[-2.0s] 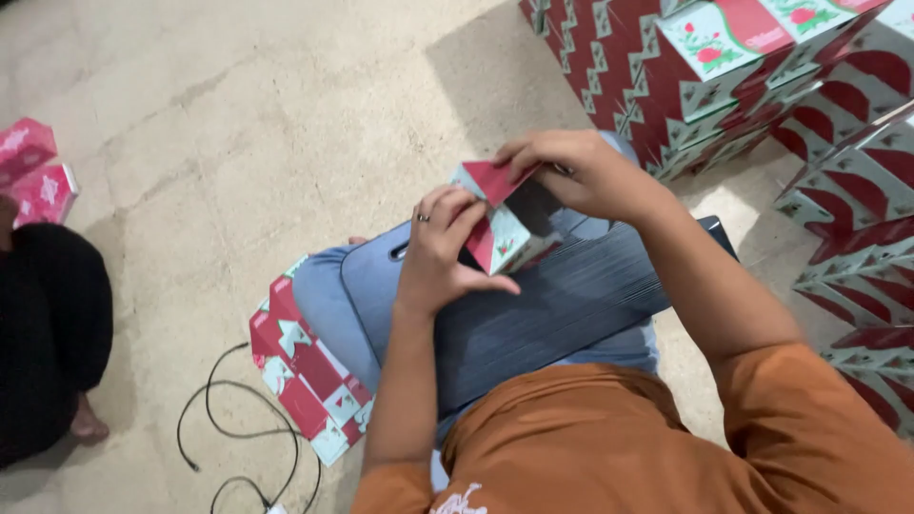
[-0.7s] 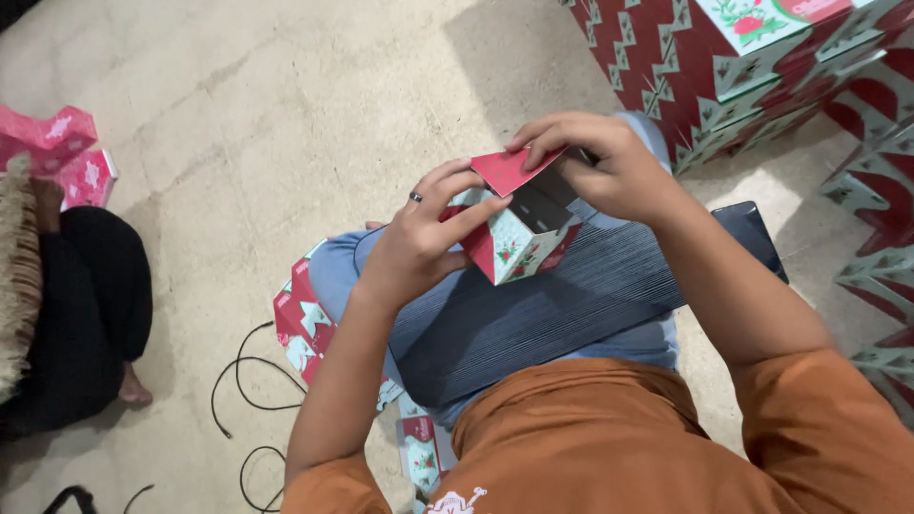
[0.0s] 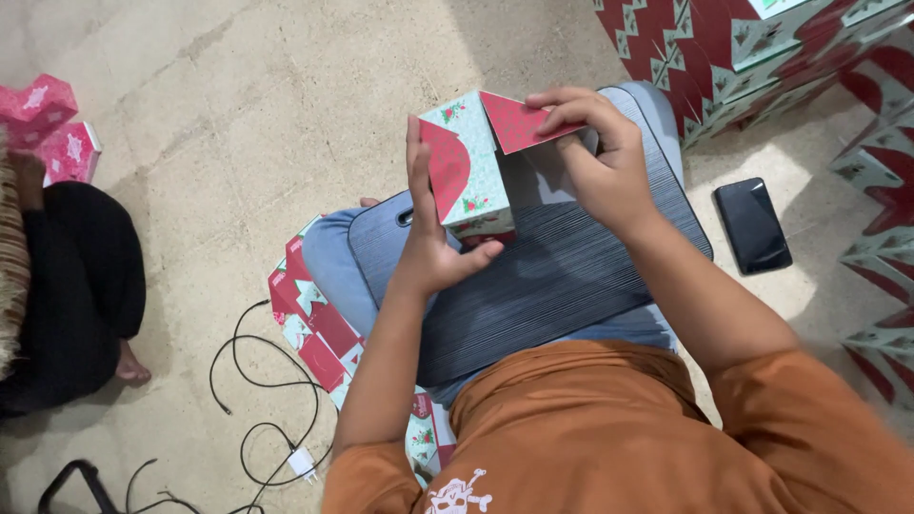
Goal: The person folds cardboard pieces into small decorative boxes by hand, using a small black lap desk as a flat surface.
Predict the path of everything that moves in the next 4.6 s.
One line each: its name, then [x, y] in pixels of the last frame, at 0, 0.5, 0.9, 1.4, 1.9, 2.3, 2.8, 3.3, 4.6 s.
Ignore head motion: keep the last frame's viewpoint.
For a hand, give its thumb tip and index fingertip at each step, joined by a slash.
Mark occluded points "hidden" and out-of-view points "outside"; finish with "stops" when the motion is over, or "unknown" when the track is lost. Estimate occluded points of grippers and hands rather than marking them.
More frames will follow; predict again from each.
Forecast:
red and mint floral gift box: [481, 164] [480, 170] [480, 160] [485, 156] [508, 181] [500, 190] [497, 190] [494, 149] [533, 164]
left hand: [503, 246]/[426, 146] [493, 224]/[419, 134] [513, 223]/[416, 122] [515, 224]/[427, 127] [526, 266]/[483, 155] [510, 265]/[505, 191] [506, 234]/[493, 169] [528, 237]/[437, 132] [552, 220]/[483, 129]
right hand: [558, 130]/[545, 133] [546, 146]/[529, 155] [540, 146]/[517, 162] [540, 150]/[520, 148] [536, 149]/[514, 160] [542, 142]/[524, 154] [557, 141]/[528, 148] [551, 113]/[539, 128] [553, 131]/[536, 122]

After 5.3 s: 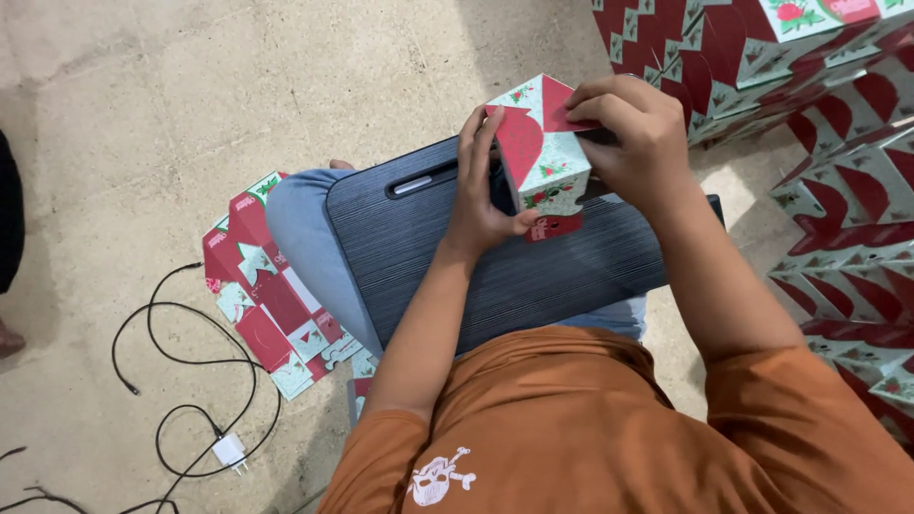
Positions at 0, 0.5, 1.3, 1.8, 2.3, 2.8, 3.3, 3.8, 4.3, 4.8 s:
red and mint floral gift box: [541, 154] [536, 153] [513, 134] [487, 132] [469, 127] [500, 113] [480, 141] [485, 130] [475, 105] [494, 110]
left hand: [539, 214]/[499, 114] [537, 217]/[490, 115] [497, 188]/[446, 105] [458, 172]/[417, 95] [418, 159]/[453, 107] [447, 171]/[468, 102] [431, 152]/[467, 118] [435, 128]/[450, 106] [505, 162]/[409, 93] [494, 169]/[417, 95]
right hand: [575, 111]/[576, 117] [565, 120]/[550, 129] [556, 145]/[540, 81] [524, 134]/[498, 96] [544, 129]/[501, 113] [531, 148]/[532, 84] [522, 162]/[512, 121] [512, 192]/[525, 116] [507, 163]/[517, 94] [529, 127]/[551, 89]

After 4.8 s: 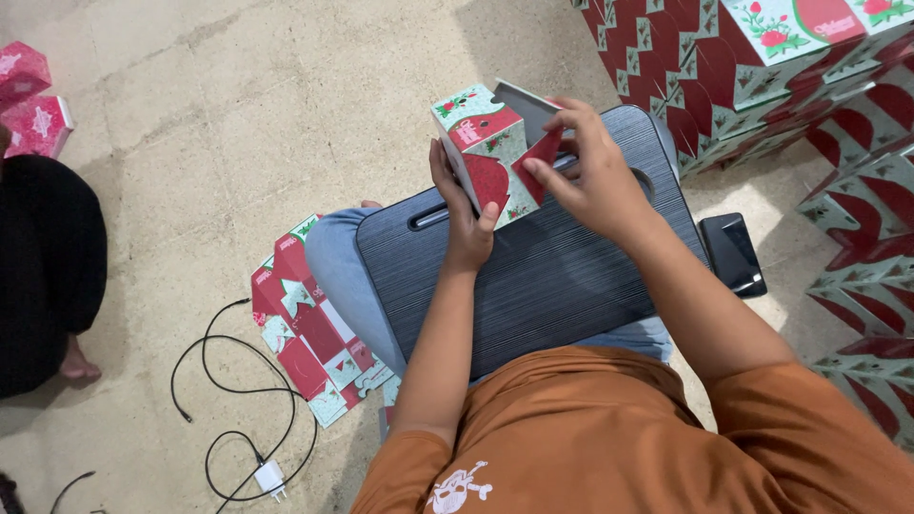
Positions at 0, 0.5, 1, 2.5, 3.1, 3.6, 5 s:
red and mint floral gift box: [497, 151] [489, 152] [474, 141] [475, 145] [476, 143] [449, 140] [500, 155]
left hand: [501, 203]/[430, 143] [517, 210]/[434, 139] [526, 202]/[421, 147] [434, 203]/[412, 142] [465, 191]/[436, 155] [445, 184]/[414, 156] [467, 182]/[447, 148]
right hand: [529, 164]/[546, 130] [518, 178]/[527, 118] [509, 192]/[519, 105] [540, 177]/[493, 179] [511, 160]/[527, 115] [461, 227]/[494, 131] [739, 114]/[760, 126]

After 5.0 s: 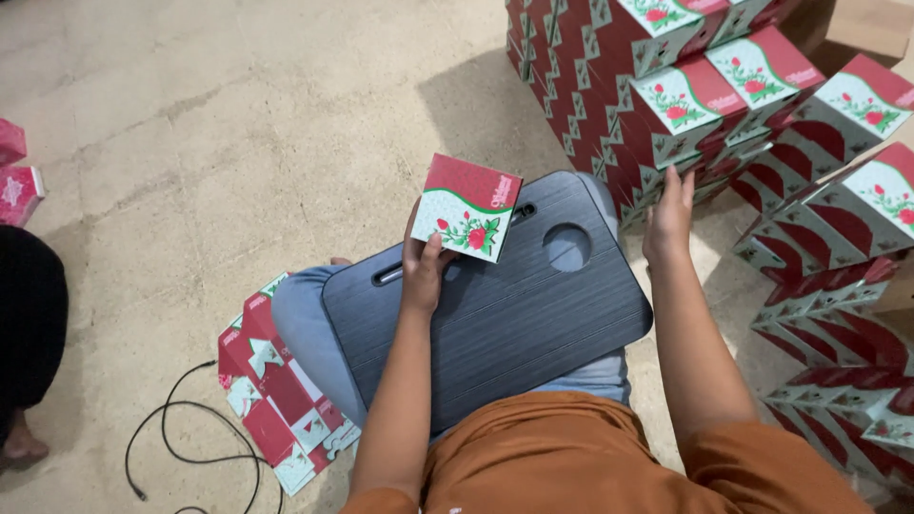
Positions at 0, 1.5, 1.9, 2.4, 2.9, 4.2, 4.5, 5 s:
red and mint floral gift box: [466, 207] [702, 82] [709, 84] [652, 87] stops
red and mint die-cut cardboard box blank: [281, 387] [281, 387] [281, 387] [281, 387] [281, 387] [281, 387] [253, 368] [260, 378]
left hand: [437, 232]/[418, 202] [455, 244]/[462, 224] [459, 246]/[463, 226] [433, 261]/[438, 246] [226, 405]/[202, 409] [274, 411]/[241, 425] [277, 411]/[228, 428] [252, 412]/[240, 413]
right hand: [673, 165]/[695, 174] [652, 101]/[760, 60] [662, 102]/[769, 66] [649, 123]/[766, 81] [615, 128]/[709, 110] [467, 257]/[456, 240] [469, 253]/[461, 236] [475, 263]/[467, 247]

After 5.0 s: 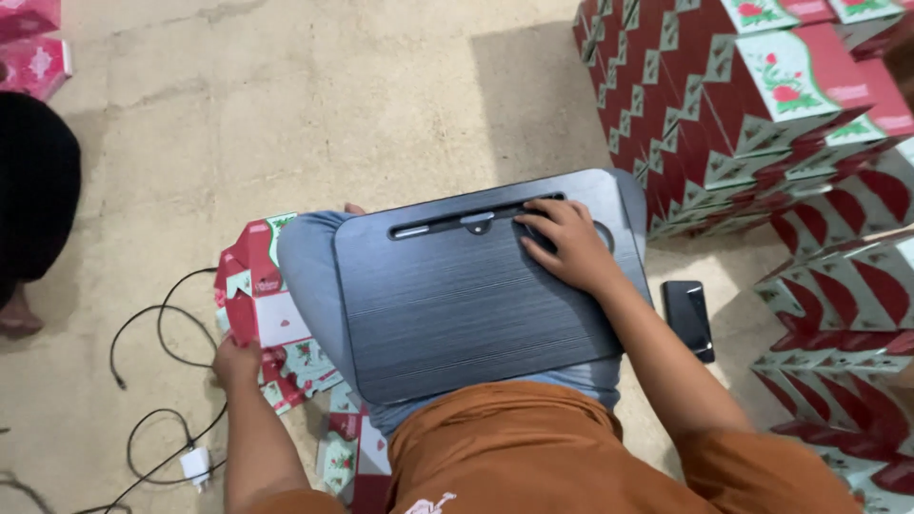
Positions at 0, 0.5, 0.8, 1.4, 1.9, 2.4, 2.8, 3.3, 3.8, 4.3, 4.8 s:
red and mint die-cut cardboard box blank: [269, 303] [166, 230] [404, 201] [430, 215] [464, 206] [452, 222] [448, 229] [450, 231] [451, 198] [455, 206] [456, 204]
left hand: [255, 334]/[243, 332] [135, 248]/[109, 266] [384, 244]/[371, 216] [466, 255]/[457, 230] [378, 216]/[399, 210] [441, 218]/[438, 215] [450, 219]/[442, 213] [403, 210]/[405, 244] [429, 203]/[439, 203] [467, 220]/[473, 224] [456, 214]/[467, 221]
right hand: [523, 239]/[518, 221] [493, 233]/[491, 214] [444, 220]/[459, 155] [462, 215]/[459, 187] [505, 175]/[495, 200] [483, 189]/[491, 213] [482, 192]/[500, 218] [481, 186]/[498, 215] [533, 219]/[530, 217] [533, 214]/[542, 227] [553, 201]/[566, 235]

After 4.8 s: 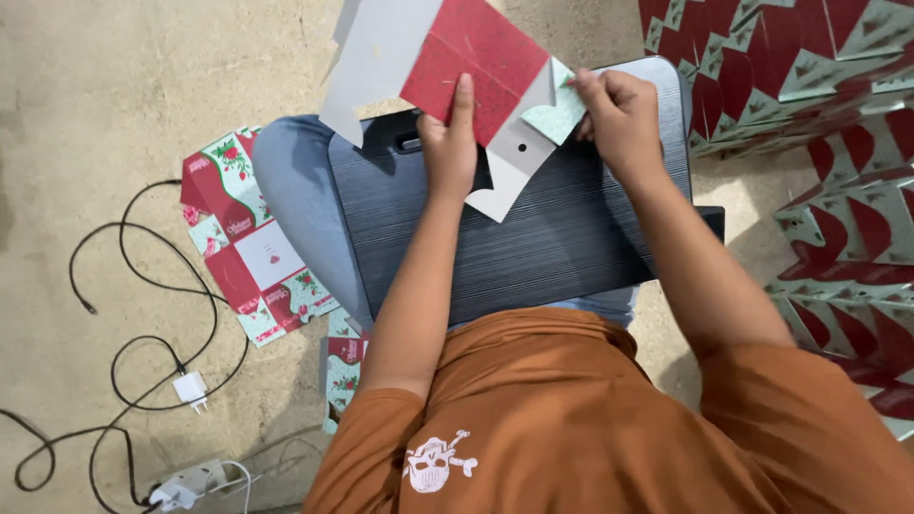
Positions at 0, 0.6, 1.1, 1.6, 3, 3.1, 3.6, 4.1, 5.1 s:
red and mint die-cut cardboard box blank: [460, 74] [488, 106] [520, 140] [530, 159] [505, 141] [505, 141] [494, 156] [467, 180] [463, 187]
left hand: [463, 82]/[474, 95] [521, 128]/[517, 111] [636, 216]/[644, 137] [582, 60]/[585, 48] [599, 105]/[593, 66] [597, 103]/[592, 65] [592, 116]/[580, 65] [565, 177]/[558, 138] [544, 152]/[542, 142]
right hand: [579, 72]/[591, 116] [603, 117]/[624, 103] [629, 101]/[638, 83] [635, 79]/[631, 76] [618, 113]/[613, 131] [620, 113]/[602, 140] [607, 115]/[622, 63] [574, 179]/[558, 143] [545, 171]/[542, 131]

